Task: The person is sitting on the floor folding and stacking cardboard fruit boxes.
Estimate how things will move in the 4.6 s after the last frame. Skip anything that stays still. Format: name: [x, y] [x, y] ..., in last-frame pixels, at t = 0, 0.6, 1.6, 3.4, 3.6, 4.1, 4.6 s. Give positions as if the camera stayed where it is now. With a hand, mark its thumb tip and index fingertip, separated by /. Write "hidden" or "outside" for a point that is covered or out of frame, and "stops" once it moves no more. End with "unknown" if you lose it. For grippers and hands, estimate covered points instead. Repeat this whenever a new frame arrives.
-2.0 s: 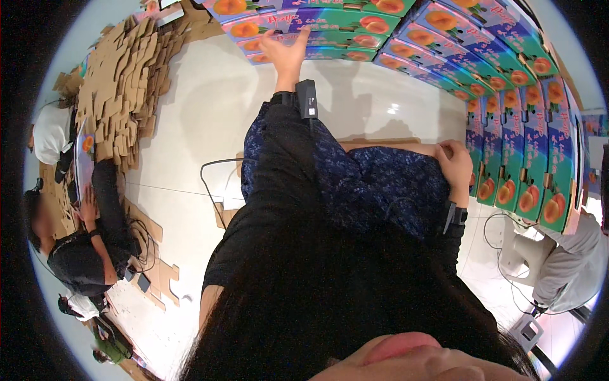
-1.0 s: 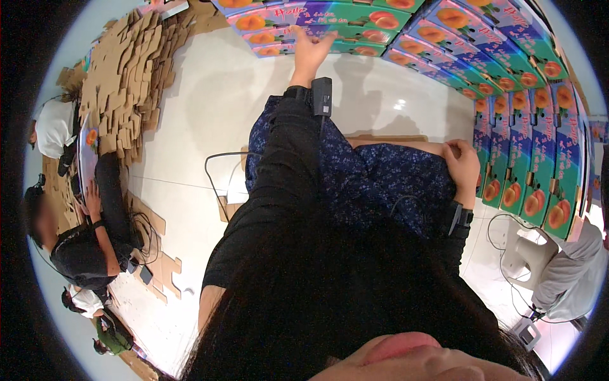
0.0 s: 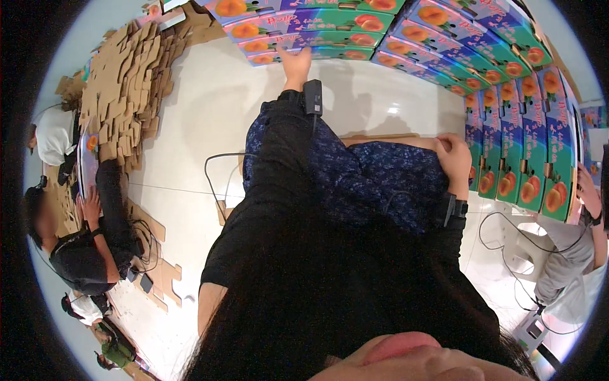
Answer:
left hand: [304, 44]/[280, 38] [349, 66]/[343, 57] [346, 47]/[341, 50] [228, 65]/[233, 66] [228, 54]/[238, 50] [218, 61]/[230, 53] [223, 64]/[238, 55]
right hand: [438, 141]/[442, 141] [436, 140]/[441, 139] [437, 141]/[442, 139] [427, 134]/[431, 133] [435, 140]/[438, 139] stops

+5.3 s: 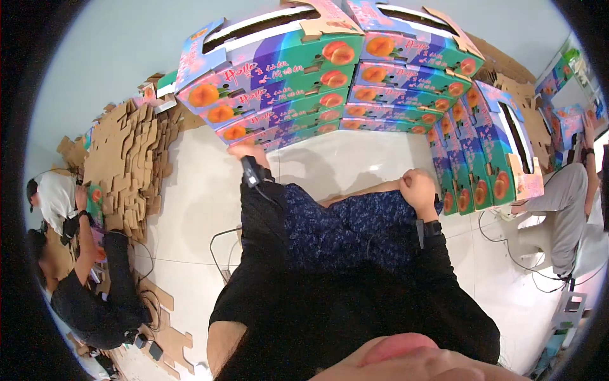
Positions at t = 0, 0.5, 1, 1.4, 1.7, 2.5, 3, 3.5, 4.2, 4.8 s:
colorful peach-print cardboard box: [416, 34] [416, 34] [416, 34] [399, 22] [394, 23] [511, 79] [521, 113] [513, 121] stops
left hand: [238, 139]/[235, 135] [298, 135]/[313, 134] [288, 123]/[294, 126] [275, 124]/[284, 128] [274, 124]/[281, 129] [272, 123]/[279, 126] [268, 127]/[274, 130] [271, 124]/[279, 126] stops
right hand: [403, 180]/[406, 180] [401, 180]/[405, 181] [447, 62]/[460, 47] [421, 21]/[419, 15] [430, 56]/[426, 28] [519, 105]/[533, 74] [512, 109]/[531, 104] [505, 115]/[522, 110] stops

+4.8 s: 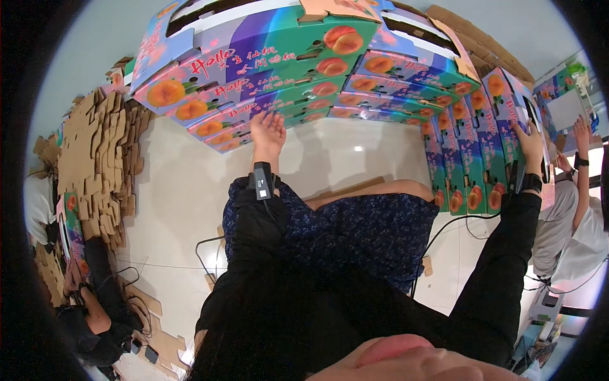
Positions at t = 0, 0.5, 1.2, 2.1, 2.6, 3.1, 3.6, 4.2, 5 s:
colorful peach-print cardboard box: [251, 40] [251, 40] [251, 40] [246, 38] [235, 42] [239, 38] [347, 98] [539, 127] [520, 134]
right hand: [513, 125]/[529, 121] [456, 81]/[459, 42] [302, 10]/[295, 1] [300, 12]/outside [242, 69]/[238, 11] [265, 58]/[237, 7] [416, 159]/[394, 108] [530, 134]/[548, 110] [510, 139]/[530, 125]

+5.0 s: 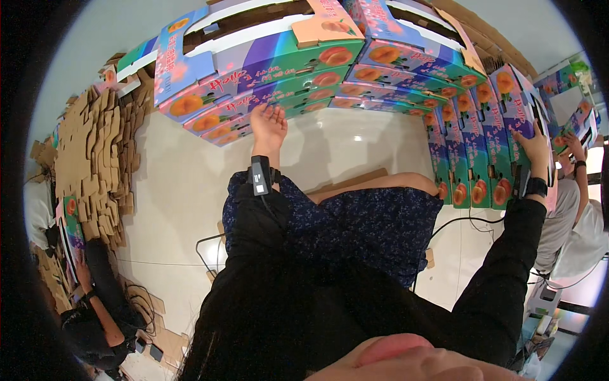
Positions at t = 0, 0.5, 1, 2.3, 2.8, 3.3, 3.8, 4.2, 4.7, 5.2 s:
left hand: [263, 103]/[269, 107] [263, 103]/[270, 107] [264, 104]/[271, 108] [266, 111]/[271, 115] [279, 117]/[281, 122] [322, 174]/[312, 170] [323, 175]/[314, 168] [322, 170]/[313, 165] [322, 180]/[315, 178] [325, 191]/[316, 189]
right hand: [515, 133]/[535, 119] [514, 133]/[535, 120] [514, 132]/[536, 119] [360, 157]/[364, 154] [347, 169]/[354, 169] [352, 162]/[356, 156] [368, 174]/[383, 162] [392, 183]/[404, 174] [386, 185]/[397, 180] [339, 200]/[343, 188]

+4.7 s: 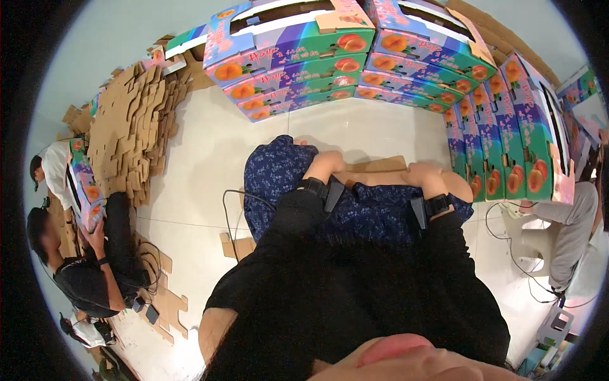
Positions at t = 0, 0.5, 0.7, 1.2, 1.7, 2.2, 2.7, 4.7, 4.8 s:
colorful peach-print cardboard box: [85, 189] [85, 189] [85, 189] [85, 189] [185, 181] [198, 201] [190, 194] [338, 87] [340, 87]
left hand: [342, 162]/[337, 161] [344, 172]/[337, 171] [346, 171]/[338, 171] [236, 118]/[224, 117] [208, 208]/[179, 201] [222, 224]/[191, 217] [219, 210]/[192, 195] [323, 158]/[290, 133] [312, 155]/[270, 132]
right hand: [402, 170]/[414, 169] [356, 179]/[362, 172] [358, 179]/[365, 170] [356, 177]/[358, 170] [356, 177]/[364, 170] [358, 176]/[363, 168] [358, 176]/[363, 167] [400, 143]/[386, 125] [403, 141]/[389, 124]

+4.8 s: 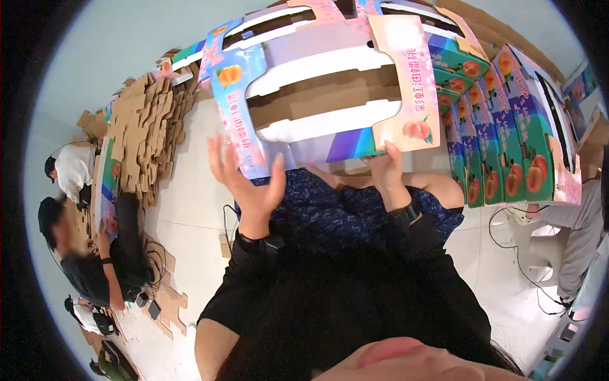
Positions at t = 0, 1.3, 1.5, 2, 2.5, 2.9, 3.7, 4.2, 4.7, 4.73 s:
colorful peach-print cardboard box: [325, 95] [425, 24] [421, 19] [419, 16] [420, 13] [424, 11] [426, 8] outside [419, 7] [420, 7]
left hand: [284, 159]/[238, 139] [296, 165]/[293, 166] stops
right hand: [384, 144]/[373, 128] [479, 51]/[473, 60] [453, 43]/[473, 38] [422, 22]/[444, 16] [416, 33]/[443, 23] [432, 54]/[447, 25] [461, 38]/[455, 2] [458, 24]/outside [450, 42]/[447, 9] [450, 43]/[447, 9]

